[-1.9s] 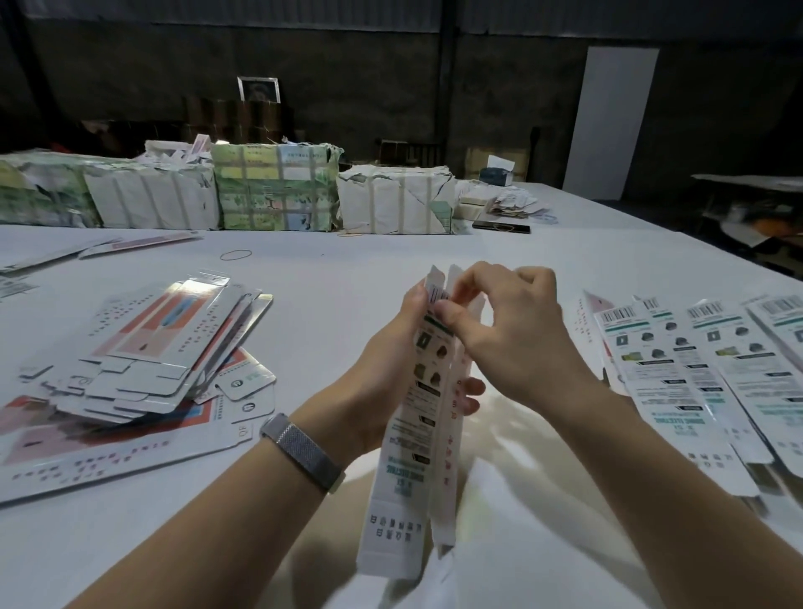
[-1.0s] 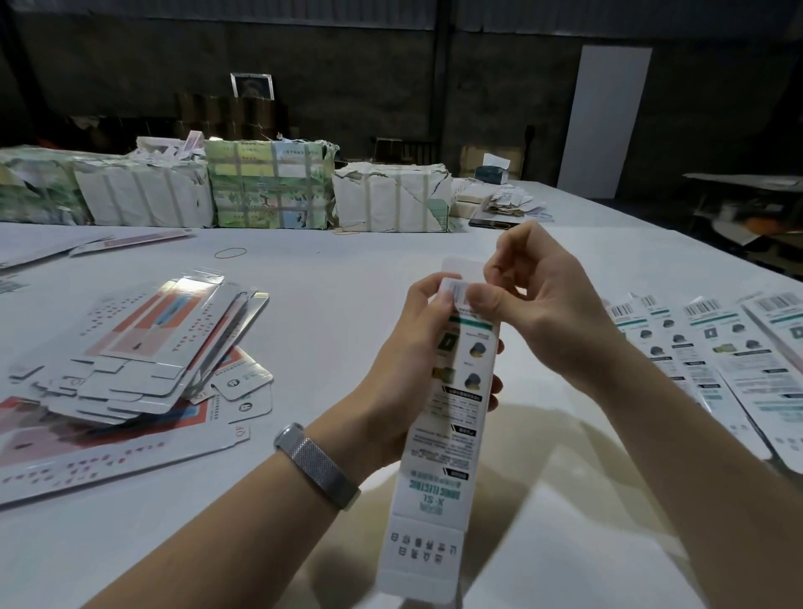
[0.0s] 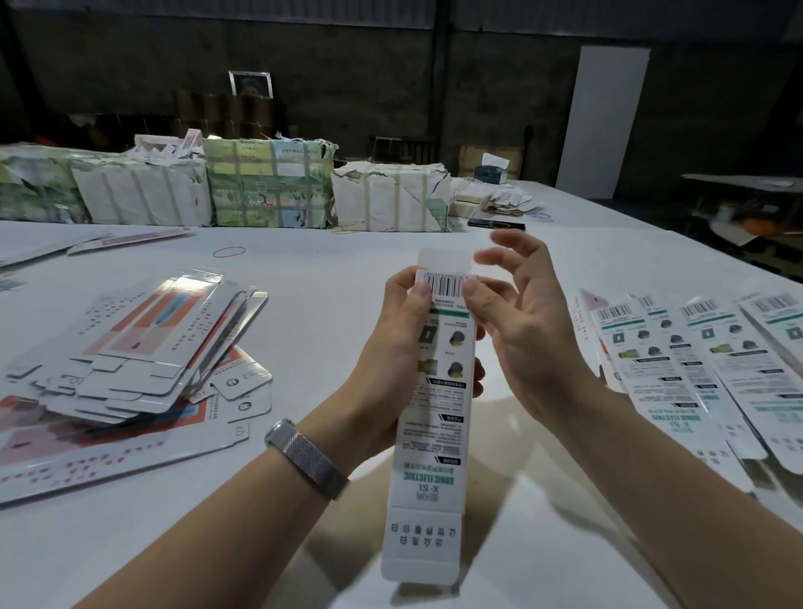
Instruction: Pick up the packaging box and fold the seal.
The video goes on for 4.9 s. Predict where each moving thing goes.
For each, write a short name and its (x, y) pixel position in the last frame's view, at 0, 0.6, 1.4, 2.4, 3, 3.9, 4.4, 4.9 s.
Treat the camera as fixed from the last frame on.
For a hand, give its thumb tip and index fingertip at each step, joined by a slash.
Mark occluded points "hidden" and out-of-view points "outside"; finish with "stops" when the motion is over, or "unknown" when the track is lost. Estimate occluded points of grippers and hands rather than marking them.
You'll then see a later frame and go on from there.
white printed toothbrush box: (434, 421) (435, 427) (441, 427) (448, 431) (449, 432) (508, 390) outside outside
left hand: (430, 283)/(451, 281) (430, 286)/(452, 277) (434, 288)/(459, 285) (449, 288)/(469, 273) (451, 290)/(469, 265) (470, 303)/(453, 240) unknown
right hand: (469, 281)/(485, 239) (465, 291)/(464, 272) (466, 281)/(471, 289) (466, 282)/(459, 290) (480, 267)/(470, 292) (458, 307)/(442, 272) outside (707, 230)/(692, 244)

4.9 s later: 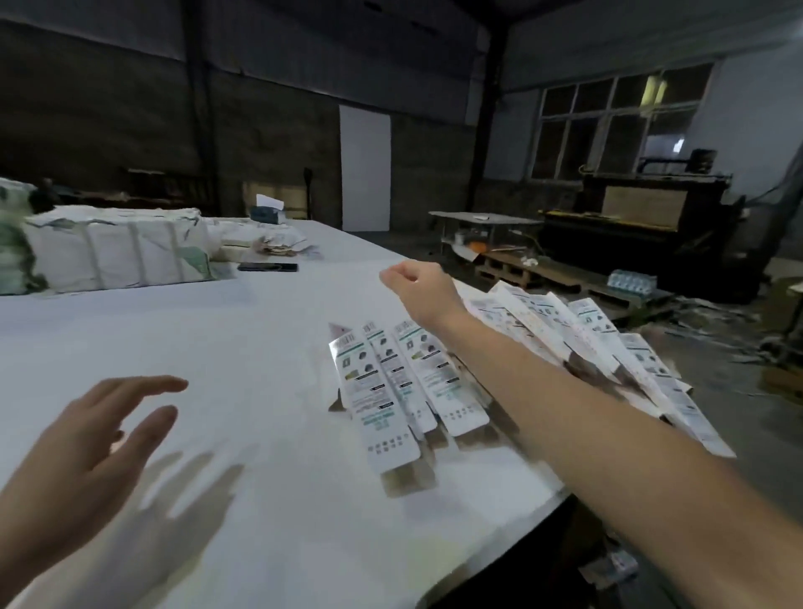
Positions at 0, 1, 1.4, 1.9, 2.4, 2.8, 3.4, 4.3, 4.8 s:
white printed toothbrush box: hidden outside (139, 413) (126, 474) (155, 497) (162, 491) (150, 503) (165, 508) (179, 519)
left hand: (160, 406)/(183, 384) outside (131, 399)/(110, 331) (102, 366)/(174, 361) (213, 385)/(238, 388) (139, 365)/(148, 319) (113, 380)/(133, 353) (136, 378)/(150, 357) (156, 379)/(173, 361)
right hand: (383, 269)/(380, 279) (129, 414)/(100, 434) (186, 348)/(193, 311) (156, 392)/(147, 313) (181, 335)/(225, 330) (194, 330)/(219, 301) (153, 393)/(160, 324) (179, 369)/(210, 300) (189, 335)/(198, 362)

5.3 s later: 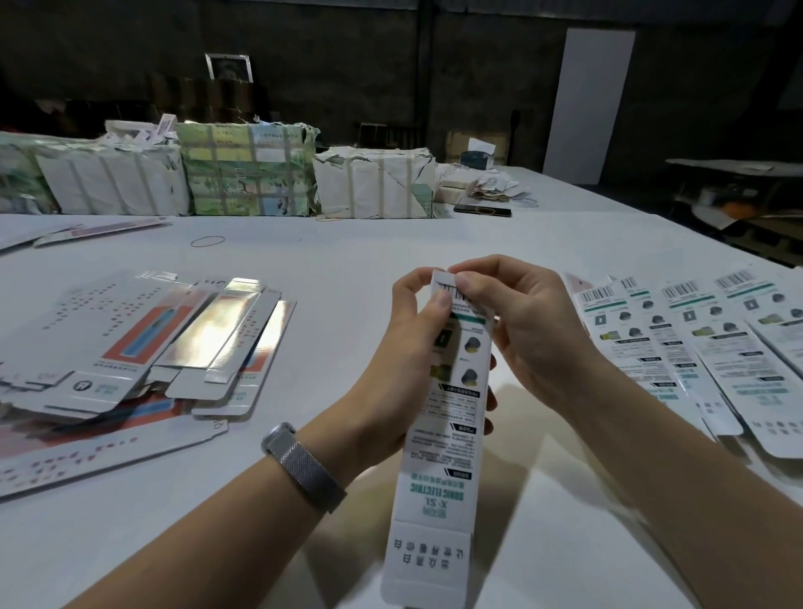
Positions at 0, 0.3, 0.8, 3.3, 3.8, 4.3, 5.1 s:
white printed toothbrush box: hidden hidden hidden hidden (237, 330) (360, 288) (401, 377)
left hand: (447, 289)/(455, 280) (453, 295)/(456, 261) (454, 289)/(457, 249) (407, 303)/(423, 304) (260, 346)/(249, 326) (357, 284)/(361, 218) (387, 276)/(443, 298)
right hand: (459, 277)/(448, 282) (464, 275)/(457, 288) (475, 263)/(468, 289) (730, 274)/(738, 254) (347, 338)/(338, 334) (421, 276)/(420, 249) (416, 293)/(428, 225)

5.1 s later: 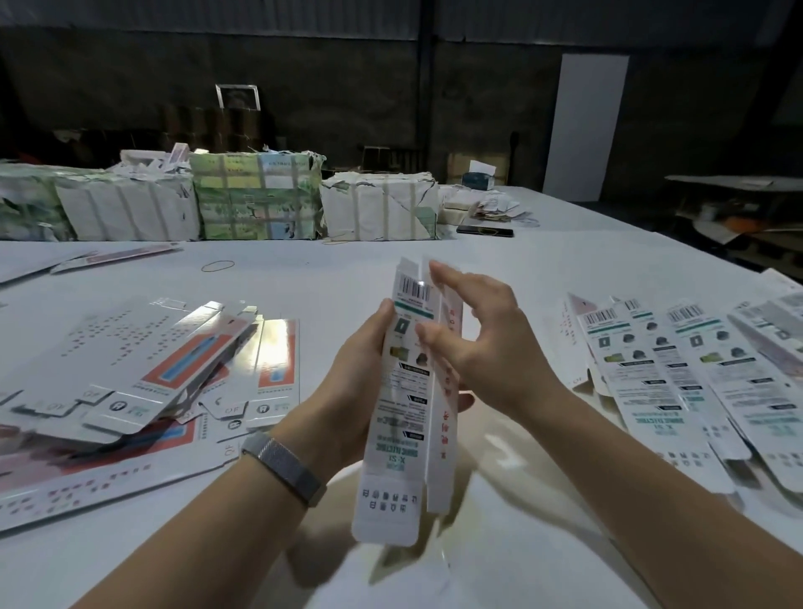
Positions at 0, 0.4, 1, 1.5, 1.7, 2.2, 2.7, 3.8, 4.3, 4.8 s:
white printed toothbrush box: (409, 402) (426, 430) (444, 439) (435, 415) (432, 416) (435, 423) (439, 433) (446, 446) stops
left hand: (395, 302)/(449, 324) (414, 310)/(481, 352) (435, 312)/(436, 272) (410, 299)/(418, 267) (409, 298)/(419, 271) (416, 302)/(430, 276) (419, 303)/(434, 285) (436, 314)/(452, 293) (445, 313)/(452, 286) (449, 311)/(448, 266)
right hand: (423, 318)/(433, 253) (426, 298)/(432, 277) (440, 295)/(474, 281) (439, 293)/(444, 249) (437, 293)/(439, 263) (443, 299)/(444, 290) (445, 304)/(439, 288) (451, 290)/(441, 303) (455, 283)/(449, 301) (465, 277)/(456, 293)

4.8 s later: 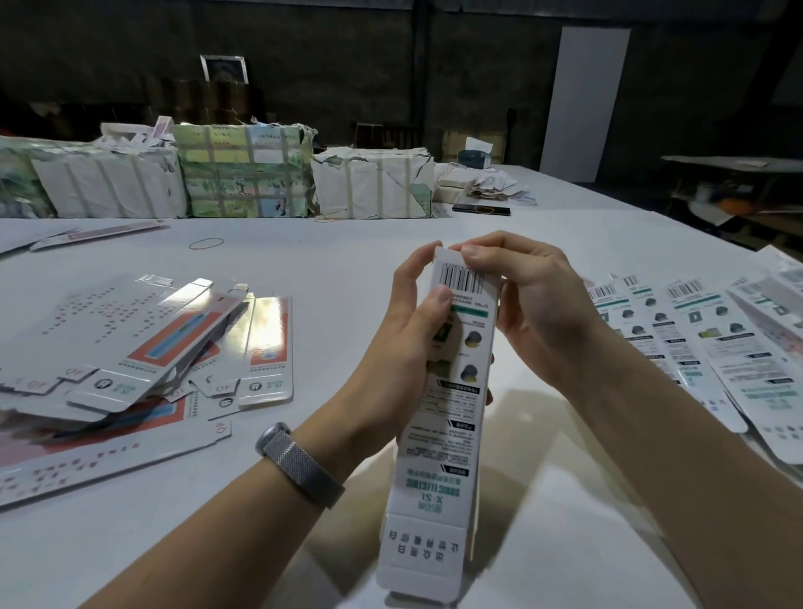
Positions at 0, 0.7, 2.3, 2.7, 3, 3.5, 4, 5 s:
white printed toothbrush box: (443, 417) (427, 401) (567, 274) (724, 307) outside stops
white printed toothbrush box: hidden hidden hidden hidden hidden hidden (177, 340) (221, 332)
left hand: (446, 284)/(446, 237) (423, 278)/(431, 249) (391, 248)/(389, 215) unknown
right hand: (463, 249)/(454, 265) (465, 246)/(432, 255) (548, 200)/(541, 195) unknown

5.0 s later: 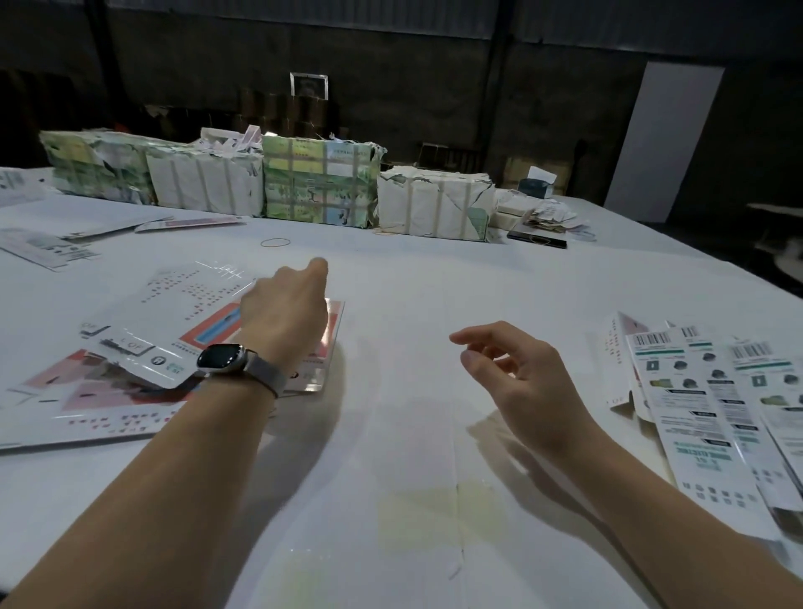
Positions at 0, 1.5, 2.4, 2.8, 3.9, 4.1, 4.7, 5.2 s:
white printed toothbrush box: (282, 324) (475, 403) (478, 445) (478, 438) (491, 390) (479, 384) (489, 405) (493, 417)
left hand: (306, 292)/(312, 269) (479, 315)/(486, 303) (503, 312)/(552, 362) (519, 308)/(548, 364) (492, 299)/(550, 369) (463, 286)/(537, 350) (480, 301)/(469, 256) (485, 308)/(490, 275)
right hand: (461, 353)/(449, 344) (479, 312)/(528, 251) (496, 306)/(507, 304) (519, 296)/(547, 289) (545, 277)/(543, 271) (526, 291)/(498, 282) (498, 307)/(518, 258) (502, 306)/(498, 286)

